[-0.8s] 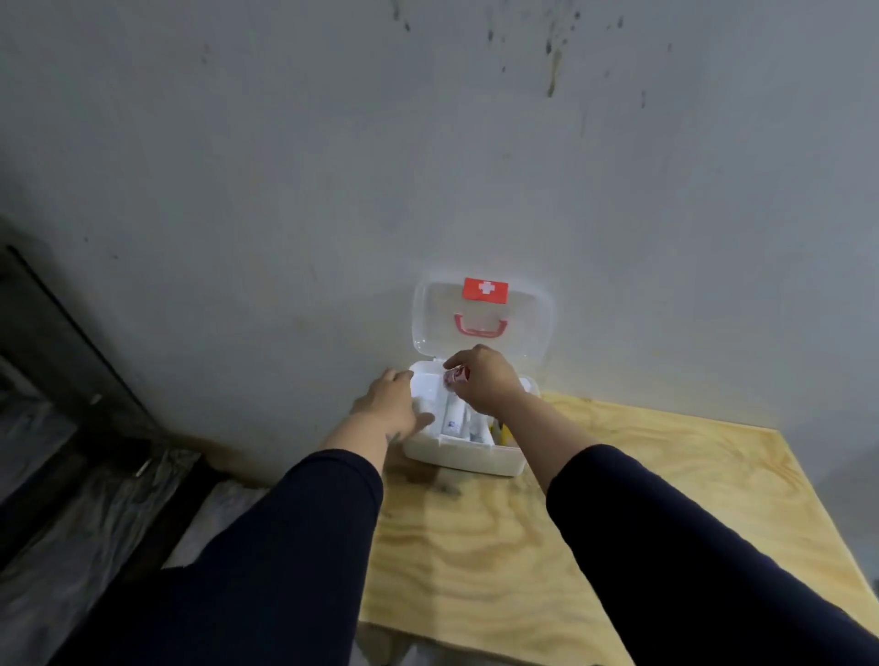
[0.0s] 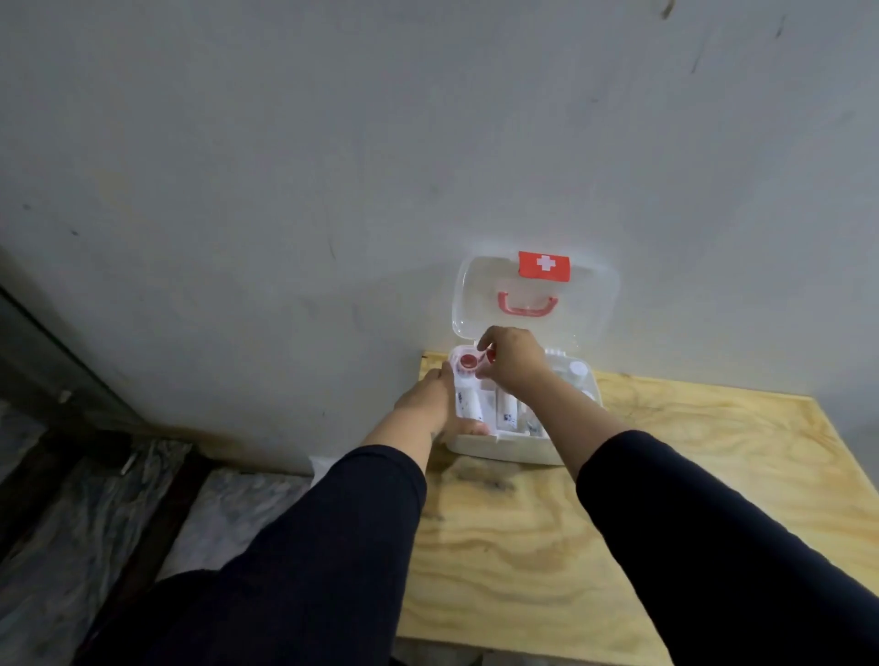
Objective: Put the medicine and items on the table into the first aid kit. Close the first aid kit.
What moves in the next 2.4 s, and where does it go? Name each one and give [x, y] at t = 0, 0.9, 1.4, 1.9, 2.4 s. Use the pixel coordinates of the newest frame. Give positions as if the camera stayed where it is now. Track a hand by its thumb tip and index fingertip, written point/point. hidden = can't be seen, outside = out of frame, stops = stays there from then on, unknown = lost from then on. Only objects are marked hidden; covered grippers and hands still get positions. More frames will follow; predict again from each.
red and white medical tape roll: [470, 361] [486, 377] stops
clear first aid kit lid with red handle and latch: [533, 302] [533, 302] [533, 300] [541, 357] [535, 400]
left hand: [499, 435]/[467, 368] [483, 345]/[441, 302] [500, 275]/[478, 241] [517, 388]/[494, 330] [500, 450]/[480, 395]
right hand: [476, 371]/[481, 348] [526, 340]/[533, 321] [576, 284]/[611, 259] [582, 380]/[621, 336] [570, 457]/[588, 403]

